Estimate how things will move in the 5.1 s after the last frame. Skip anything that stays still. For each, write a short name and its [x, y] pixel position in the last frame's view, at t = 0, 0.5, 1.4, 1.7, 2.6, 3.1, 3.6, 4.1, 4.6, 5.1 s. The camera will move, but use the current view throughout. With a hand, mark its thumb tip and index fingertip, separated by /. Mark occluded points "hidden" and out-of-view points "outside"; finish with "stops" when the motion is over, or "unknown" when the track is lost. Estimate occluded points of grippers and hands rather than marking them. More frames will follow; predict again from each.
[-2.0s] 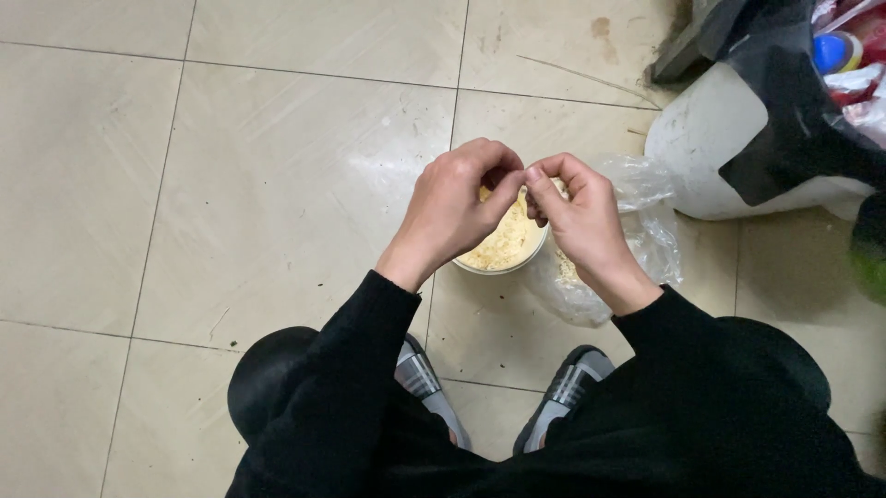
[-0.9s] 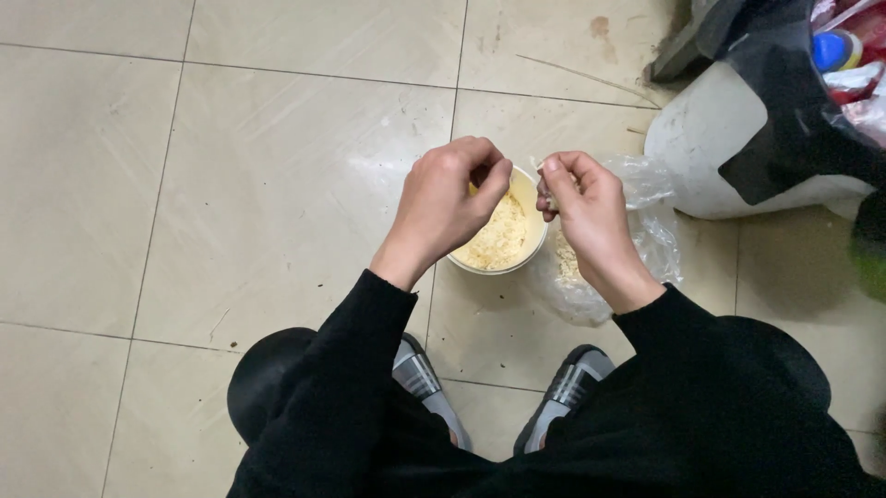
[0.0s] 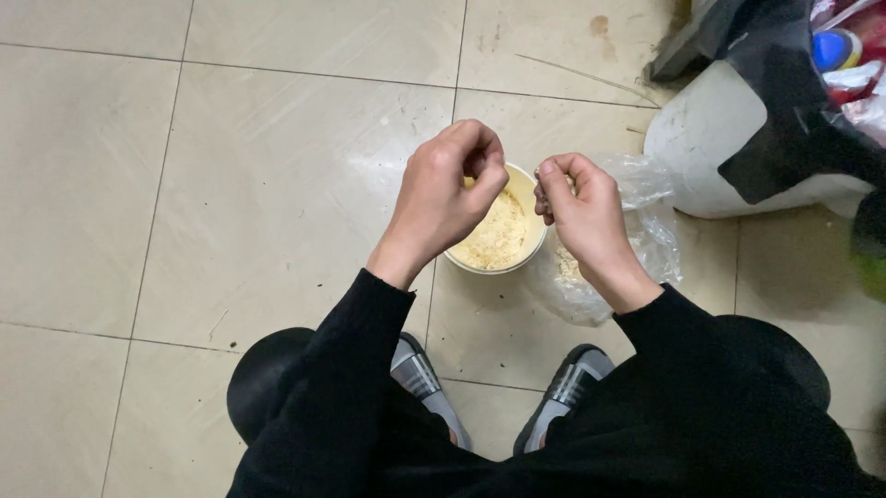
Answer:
small pale lump of bread: [544, 196] [538, 196] [525, 195] hidden hidden [540, 199] [540, 199] [540, 199] [540, 200] [531, 197]
left hand: [497, 161]/[498, 164] [503, 176]/[503, 178] [511, 183]/[508, 185] [511, 181]/[510, 184] [512, 183]/[509, 186] [502, 172]/[498, 174] [511, 184]/[507, 187] [512, 181]/[511, 184] [509, 179]/[506, 178] [513, 183]/[512, 184]
right hand: [547, 165]/[537, 177] [518, 177]/[514, 172] [525, 169]/[515, 179] [525, 173]/[517, 177] [526, 180]/[521, 183] [540, 166]/[534, 172] [523, 178]/[517, 183] [526, 177]/[520, 181] [536, 168]/[531, 174] [527, 174]/[522, 180]

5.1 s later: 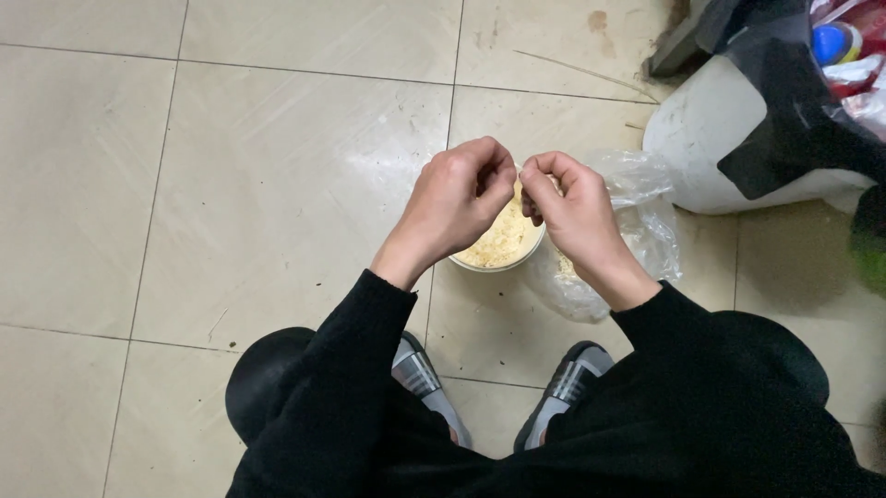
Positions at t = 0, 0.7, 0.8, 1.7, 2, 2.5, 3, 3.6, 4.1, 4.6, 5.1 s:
left hand: [511, 179]/[510, 181] [508, 178]/[505, 183] [508, 177]/[506, 183] [492, 149]/[496, 148] [501, 164]/[501, 169] [529, 204]/[524, 192] [527, 193]/[516, 189] [516, 180]/[512, 180] [504, 173]/[508, 173] [507, 178]/[502, 177] [499, 168]/[500, 172]
right hand: [525, 171]/[520, 177] [526, 168]/[518, 176] [529, 168]/[518, 176] [536, 167]/[526, 174] [528, 168]/[523, 171] [556, 145]/[527, 153] [542, 163]/[515, 159] [538, 166]/[514, 157] [531, 163]/[512, 168] [527, 168]/[516, 171] [536, 161]/[526, 171]

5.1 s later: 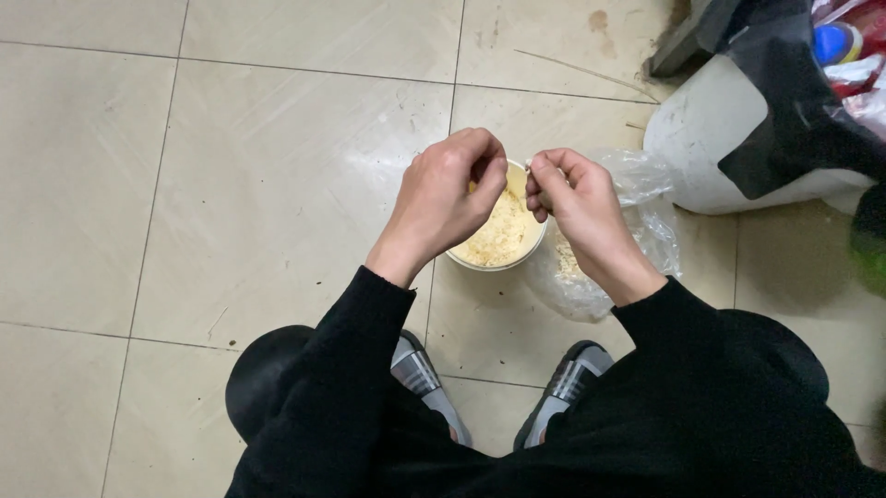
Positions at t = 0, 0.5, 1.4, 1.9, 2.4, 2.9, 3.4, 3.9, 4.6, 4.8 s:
right hand: [537, 160]/[527, 170] [526, 168]/[518, 177] [528, 164]/[521, 177] [528, 166]/[519, 179] [535, 160]/[527, 170] [539, 159]/[530, 169] [524, 168]/[517, 179] [545, 156]/[534, 166] [524, 176]/[518, 181] [541, 170]/[535, 174]

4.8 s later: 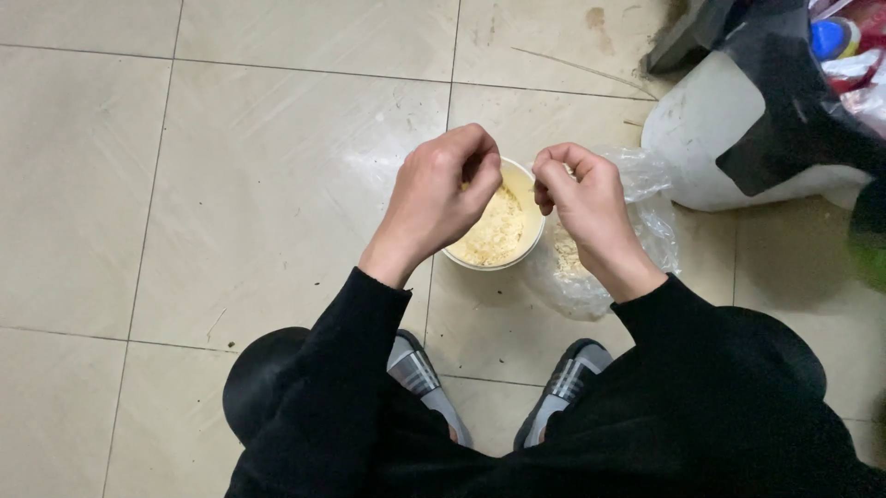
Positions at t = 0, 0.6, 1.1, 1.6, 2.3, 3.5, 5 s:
small pale lump of bread: [543, 191] [529, 189] [522, 179] [513, 180] [522, 186] hidden [542, 187]
left hand: [494, 162]/[493, 168] [502, 172]/[501, 175] [501, 171]/[502, 171] [498, 174]/[502, 174] [502, 172]/[507, 170] [507, 180]/[505, 183] [500, 173]/[501, 176]
right hand: [539, 168]/[532, 172] [524, 176]/[514, 167] [517, 177]/[518, 146] [506, 180]/[504, 178] [517, 170]/[514, 169] [517, 166]/[514, 165] [547, 151]/[524, 147]

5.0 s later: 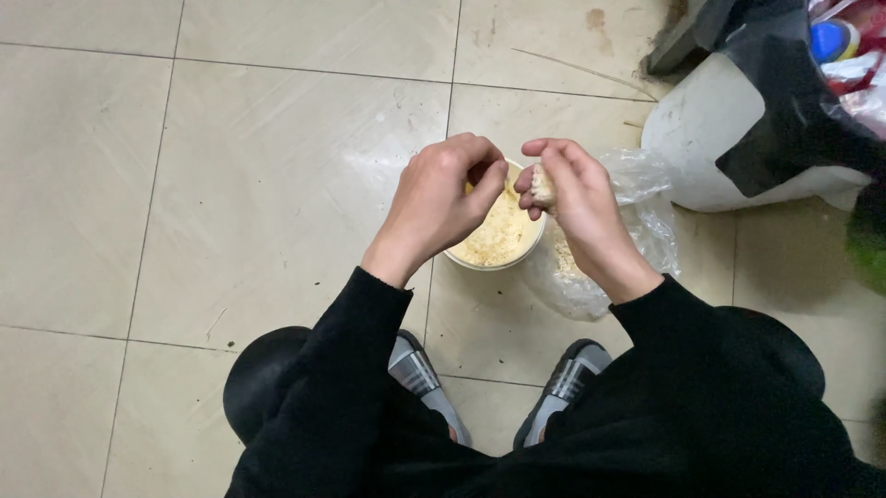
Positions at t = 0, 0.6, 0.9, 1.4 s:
left hand: [501, 172]/[502, 176] [504, 180]/[505, 180] [506, 173]/[507, 170] [494, 152]/[492, 161]
right hand: [548, 151]/[525, 147] [528, 169]/[515, 153] [536, 162]/[522, 153] [549, 160]/[531, 152]

